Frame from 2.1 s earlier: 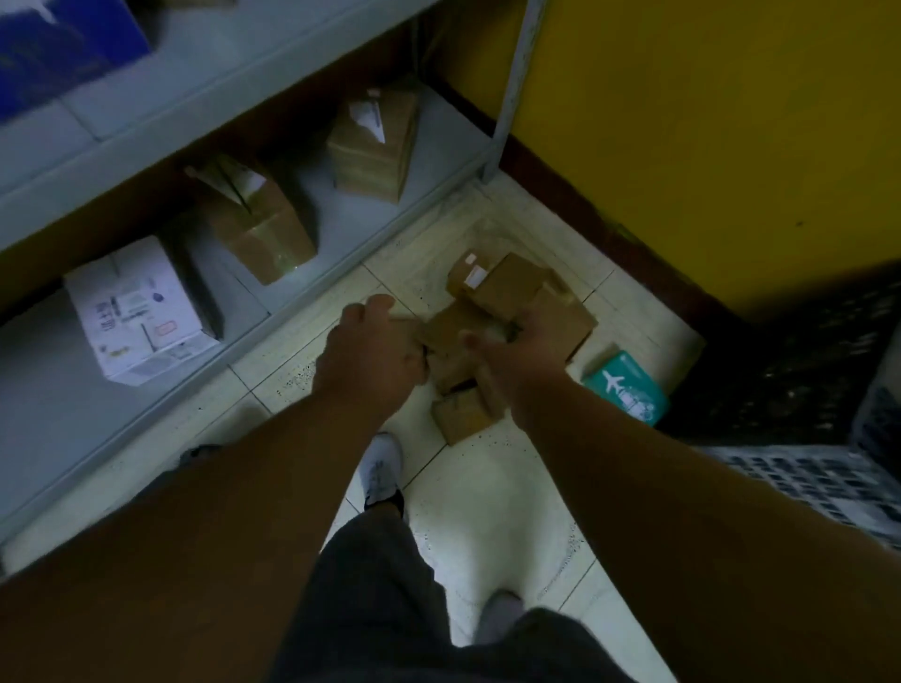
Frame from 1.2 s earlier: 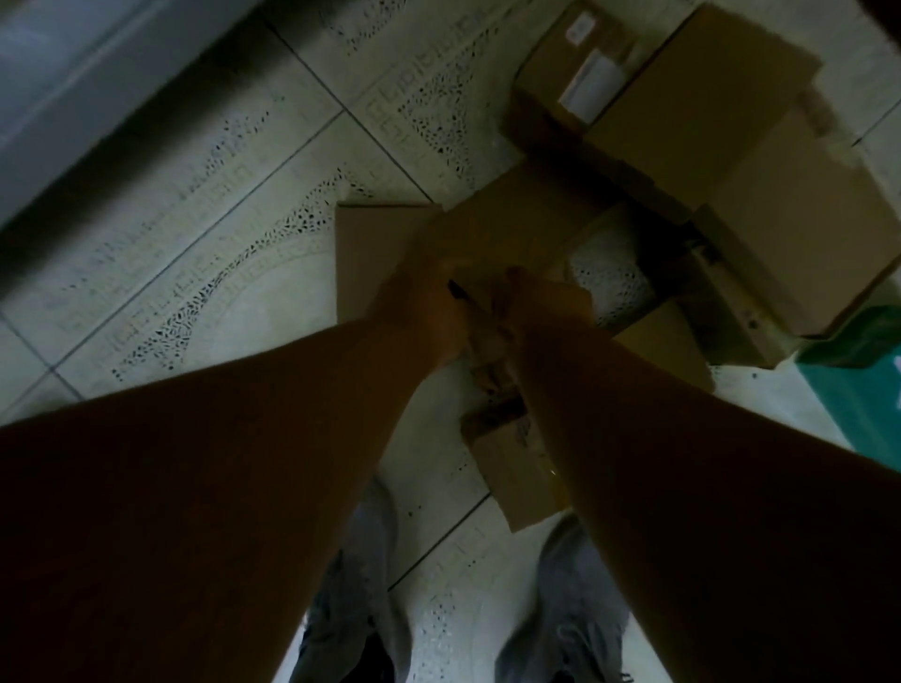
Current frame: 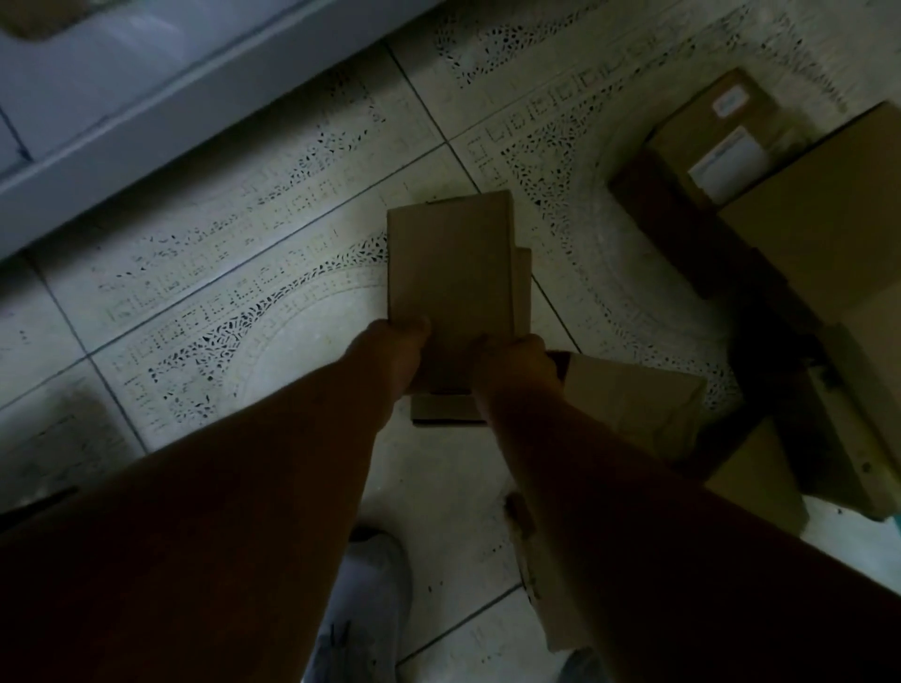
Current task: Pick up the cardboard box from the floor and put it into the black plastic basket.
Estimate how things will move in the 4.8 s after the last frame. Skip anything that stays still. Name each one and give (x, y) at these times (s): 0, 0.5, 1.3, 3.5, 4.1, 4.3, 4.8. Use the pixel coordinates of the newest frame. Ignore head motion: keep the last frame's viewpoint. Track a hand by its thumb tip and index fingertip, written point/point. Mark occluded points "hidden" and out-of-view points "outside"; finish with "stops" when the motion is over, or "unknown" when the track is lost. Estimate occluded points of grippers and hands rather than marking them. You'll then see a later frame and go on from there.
flat brown cardboard box with white label: (472, 345) (398, 355) hidden outside outside outside outside
flat brown cardboard box with white label: (450, 289) (458, 224) hidden outside outside outside outside
left hand: (426, 311)/(406, 330) (247, 225)/(308, 303) unknown
right hand: (483, 337)/(504, 349) (547, 274)/(542, 334) unknown

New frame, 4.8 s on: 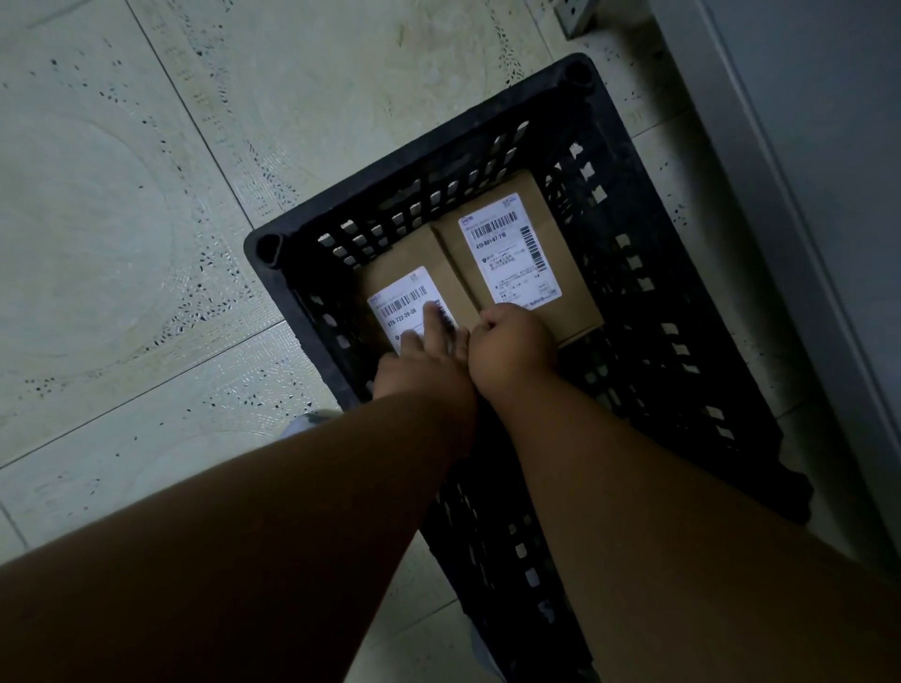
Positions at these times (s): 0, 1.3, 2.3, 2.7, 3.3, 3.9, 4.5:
flat brown cardboard box with white label: (415, 303) (420, 298) (425, 302) (428, 304) (449, 363) stops
left hand: (468, 405)/(466, 314) (481, 366)/(499, 313) unknown
right hand: (477, 330)/(470, 332) (536, 307)/(516, 330) unknown

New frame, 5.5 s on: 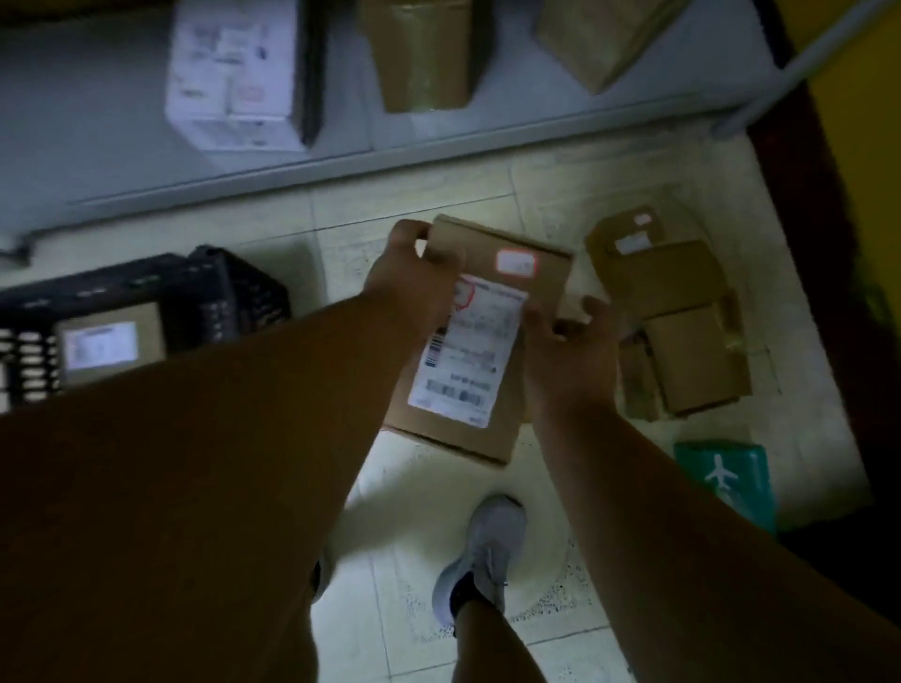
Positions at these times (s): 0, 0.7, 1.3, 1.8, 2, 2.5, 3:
flat cardboard box with white label and red-edged stickers: (476, 342) outside (92, 363) (81, 348) stops
left hand: (452, 242)/(443, 226) outside (74, 384)/(65, 380) (70, 378)/(57, 359) (18, 387)/(11, 352) outside unknown
right hand: (528, 297)/(570, 293) (19, 374)/(68, 380) (122, 360)/(137, 342) (107, 354)/(129, 336) (57, 352)/(78, 313) outside unknown

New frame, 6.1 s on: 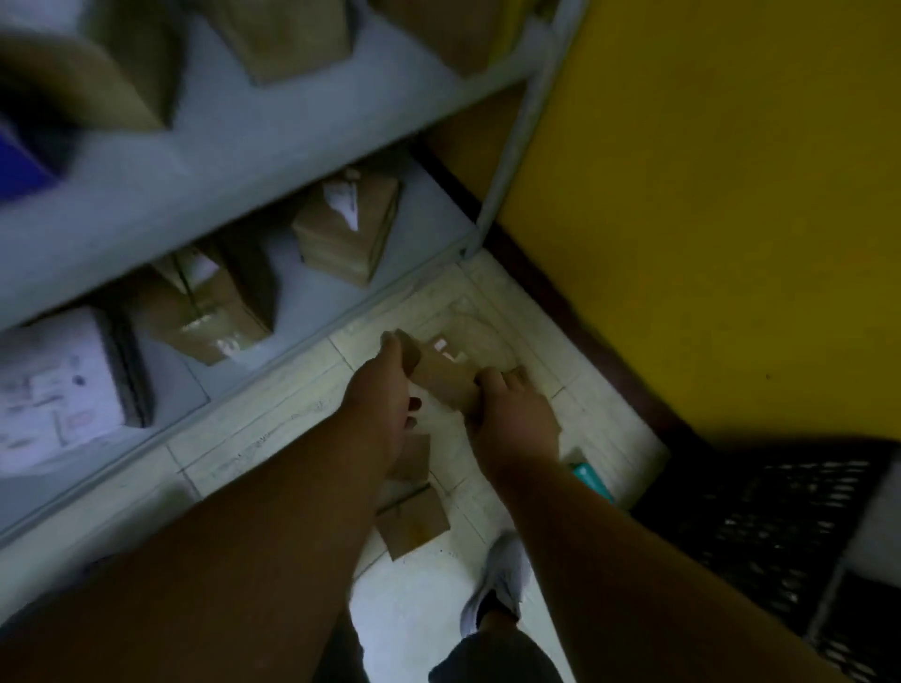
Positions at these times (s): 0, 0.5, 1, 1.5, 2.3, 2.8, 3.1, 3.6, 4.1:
flat brown cardboard box with white label: (443, 375) (292, 399) outside outside outside outside outside outside outside
left hand: (394, 338)/(408, 364) (219, 400)/(248, 409) outside outside outside outside outside outside outside
right hand: (466, 408)/(470, 383) (295, 398)/(296, 367) outside outside outside outside outside outside outside

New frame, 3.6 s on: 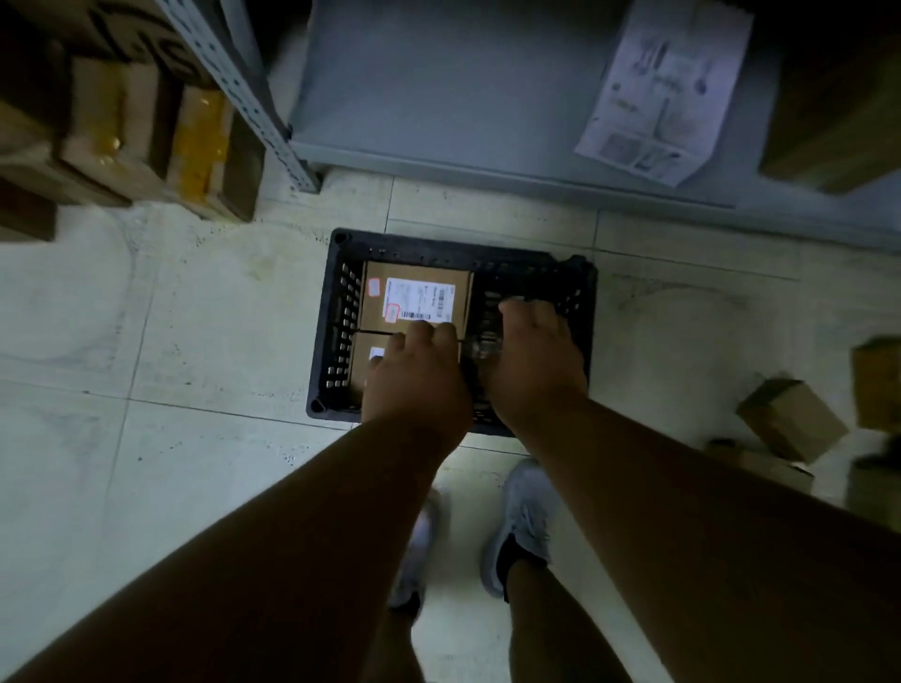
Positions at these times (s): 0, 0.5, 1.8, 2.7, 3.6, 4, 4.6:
flat brown cardboard box with white label: outside outside outside outside outside outside (586, 340)
left hand: (458, 372)/(445, 328) outside outside outside outside outside (492, 343)/(482, 346)
right hand: (488, 352)/(506, 306) outside outside outside outside outside (672, 328)/(688, 334)

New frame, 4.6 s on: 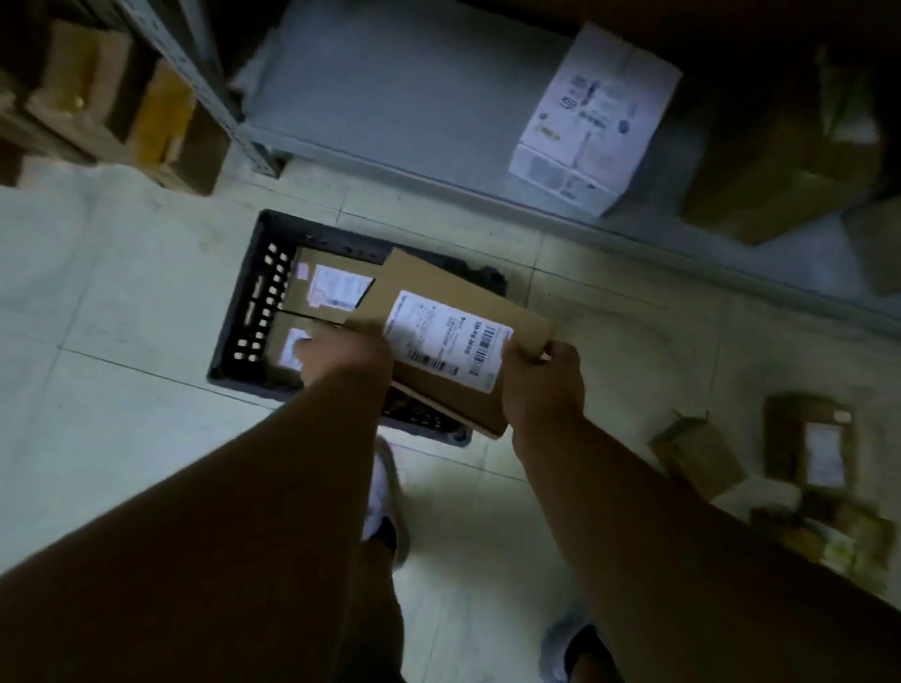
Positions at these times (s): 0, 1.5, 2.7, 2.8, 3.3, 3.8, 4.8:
flat brown cardboard box with white label: (448, 341) (342, 288) (342, 288) (342, 288) hidden hidden hidden
left hand: (347, 328)/(348, 331) (326, 294)/(313, 261) outside outside (888, 476)/outside (835, 517)/(845, 485) unknown
right hand: (513, 338)/(534, 348) (357, 279)/(377, 258) outside outside (900, 478)/outside (838, 513)/(859, 530) unknown

